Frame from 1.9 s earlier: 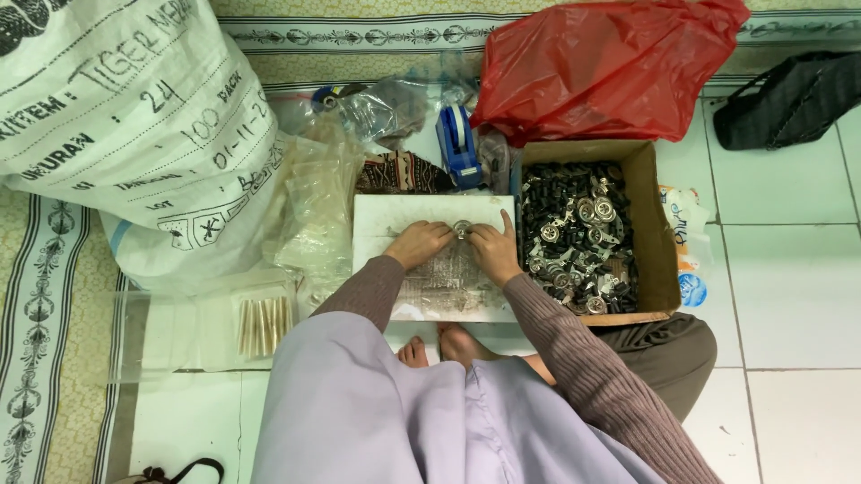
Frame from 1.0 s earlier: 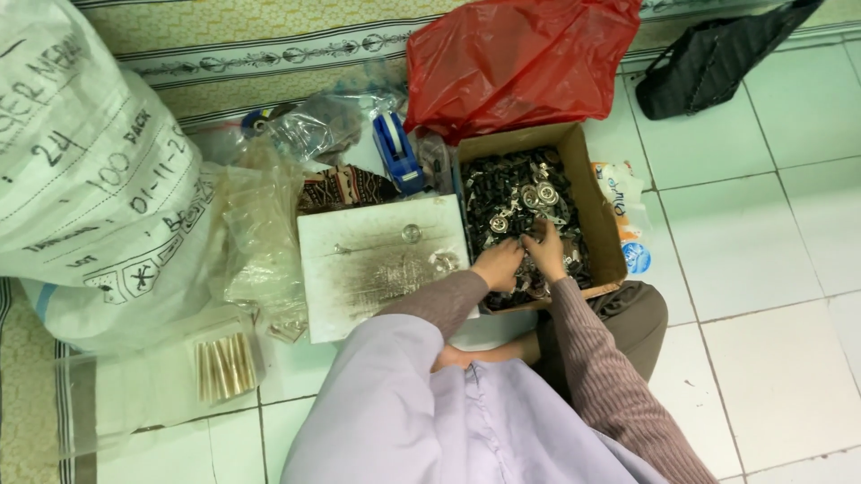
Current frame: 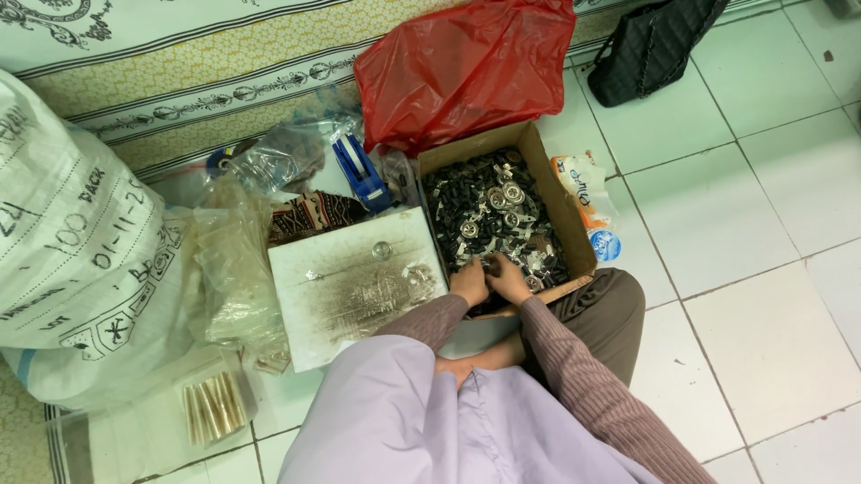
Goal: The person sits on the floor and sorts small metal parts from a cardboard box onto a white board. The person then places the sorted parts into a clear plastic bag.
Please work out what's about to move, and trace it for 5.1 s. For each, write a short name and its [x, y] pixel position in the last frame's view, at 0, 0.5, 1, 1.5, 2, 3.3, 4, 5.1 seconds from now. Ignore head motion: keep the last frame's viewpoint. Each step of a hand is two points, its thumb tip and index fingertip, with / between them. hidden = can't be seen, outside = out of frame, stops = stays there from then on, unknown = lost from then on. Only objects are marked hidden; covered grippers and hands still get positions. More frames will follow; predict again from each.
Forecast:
round silver metal buckle: hidden [489, 250] [398, 240] [364, 242] [373, 230] stops
round silver metal buckle: hidden hidden hidden hidden hidden hidden [494, 250] [497, 230]
left hand: [482, 280]/[474, 259] [485, 253]/[486, 252] [403, 246]/[400, 244] [378, 261]/[375, 253] [385, 268]/[380, 243] [482, 288]/[487, 270] [493, 256]/[486, 241] [500, 228]/[490, 223]
right hand: [483, 274]/[485, 254] [492, 255]/[491, 249] [413, 244]/[405, 240] [390, 261]/[383, 242] [386, 266]/[383, 244] [494, 276]/[488, 254] [496, 255]/[500, 247] [511, 227]/[508, 222]

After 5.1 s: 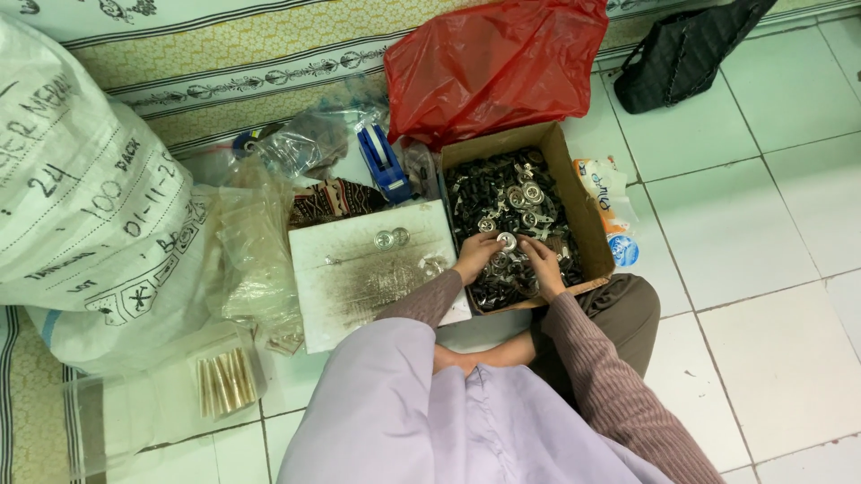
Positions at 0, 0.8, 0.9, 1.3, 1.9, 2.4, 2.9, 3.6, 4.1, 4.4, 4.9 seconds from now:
round silver metal buckle: [506, 242] [380, 237] [376, 232] stops
round silver metal buckle: hidden hidden hidden hidden hidden hidden hidden hidden [521, 249] [514, 250] [417, 239]
left hand: [508, 240]/[499, 234] [388, 238]/[386, 230] [384, 233]/[383, 224] [397, 246]/[392, 223] [416, 251]/[409, 220] [508, 266]/[504, 251] [496, 280]/[496, 268] [497, 262]/[497, 253] [511, 239]/[509, 227] [487, 235]/[491, 219] [422, 259]/[410, 231]
right hand: [520, 240]/[517, 235] [406, 254]/[404, 231] [404, 257]/[404, 231] [401, 262]/[401, 233] [416, 248]/[413, 212] [518, 241]/[526, 217] [505, 286]/[506, 260] [506, 282]/[507, 272] [521, 250]/[526, 250] [517, 251]/[520, 247] [428, 240]/[423, 236]

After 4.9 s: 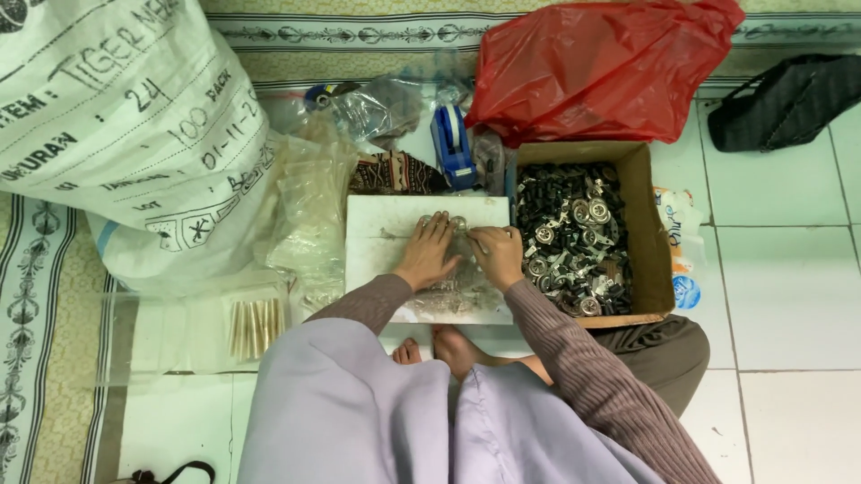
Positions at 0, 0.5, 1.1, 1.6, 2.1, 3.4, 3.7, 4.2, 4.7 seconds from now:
left hand: [461, 255]/[455, 224] [463, 262]/[451, 222] [504, 256]/[509, 216] [527, 271]/[531, 252] [525, 274]/[527, 264] [447, 237]/[452, 233] [436, 242]/[442, 229] [448, 260]/[448, 226] [449, 264]/[447, 230]
right hand: [471, 237]/[467, 232] [464, 244]/[457, 231] [538, 228]/[537, 217] [537, 276]/[543, 258] [536, 283]/[541, 261] [469, 237]/[461, 232] [456, 236]/[450, 234] stops

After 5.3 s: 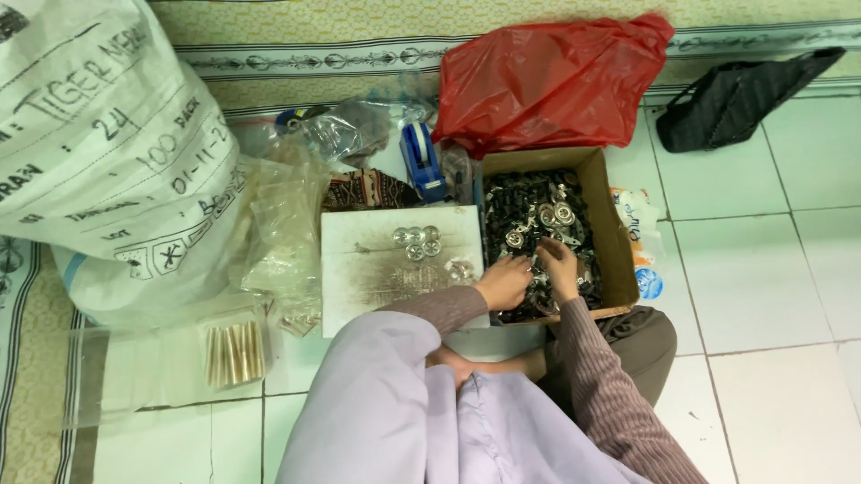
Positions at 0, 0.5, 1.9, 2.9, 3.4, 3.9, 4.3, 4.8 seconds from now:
round silver metal buckle: hidden hidden hidden hidden hidden hidden [523, 279] [535, 265]
left hand: [524, 290]/[529, 277] [506, 310]/[504, 303] [511, 288]/[507, 268] [516, 271]/[511, 246] [506, 301]/[511, 286] [508, 295]/[513, 279] [528, 289]/[527, 273] [535, 270]/[535, 267]
right hand: [536, 245]/[543, 236] [523, 302]/[519, 286] [523, 286]/[527, 281] [548, 275]/[572, 259] [526, 303]/[523, 281] [525, 299]/[523, 286] [528, 284]/[529, 279] [543, 270]/[544, 260]

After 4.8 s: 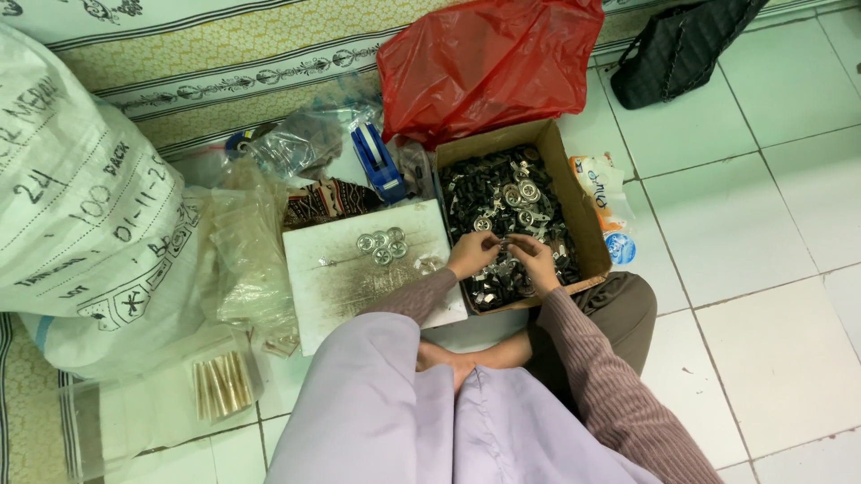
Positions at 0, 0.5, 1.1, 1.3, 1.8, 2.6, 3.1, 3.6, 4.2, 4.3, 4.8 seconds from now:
round silver metal buckle: [503, 241] [403, 250] [366, 260] stops
round silver metal buckle: hidden hidden hidden hidden hidden hidden hidden [517, 259] [517, 243] [518, 241] [468, 234]
left hand: [499, 247]/[499, 243] [408, 252]/[408, 249] [371, 260]/[373, 258] [374, 265]/[376, 256] [381, 266]/[382, 256] [498, 288]/[497, 275] [484, 279]/[480, 272] [500, 266]/[496, 259] [510, 243]/[507, 241] [513, 244]/[510, 243] [464, 235]/[461, 236]
right hand: [506, 245]/[506, 235] [425, 249]/[415, 245] [390, 259]/[382, 259] [393, 261]/[384, 259] [415, 245]/[403, 237] [515, 286]/[518, 265] [512, 289]/[515, 265] [513, 258]/[518, 253] [533, 238]/[531, 235] [531, 240]/[530, 234] [473, 234]/[472, 227]

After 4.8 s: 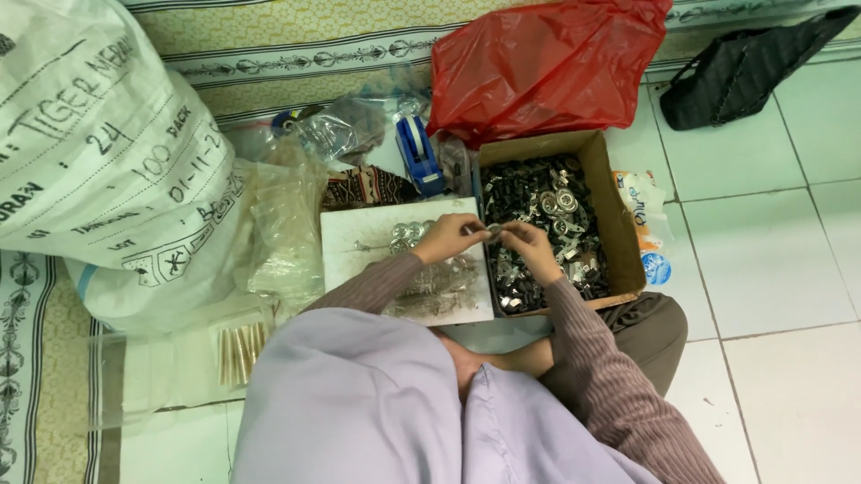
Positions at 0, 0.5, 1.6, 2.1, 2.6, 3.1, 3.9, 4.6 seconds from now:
round silver metal buckle: [492, 231] [429, 251] hidden [422, 262] [422, 262] [422, 262] [422, 262] hidden
round silver metal buckle: hidden hidden hidden hidden hidden hidden [529, 254] [477, 256]
left hand: [489, 232]/[486, 233] [427, 262]/[422, 266] [474, 276]/[470, 237] [519, 262]/[521, 237] [505, 258]/[512, 240] [506, 269]/[511, 258] [524, 250]/[525, 246] [471, 261]/[467, 257]
right hand: [497, 232]/[496, 226] [439, 254]/[437, 249] [481, 234]/[483, 217] [522, 266]/[534, 240] [511, 284]/[518, 255] [508, 281]/[519, 267] [534, 255]/[536, 252] [481, 259]/[478, 255]

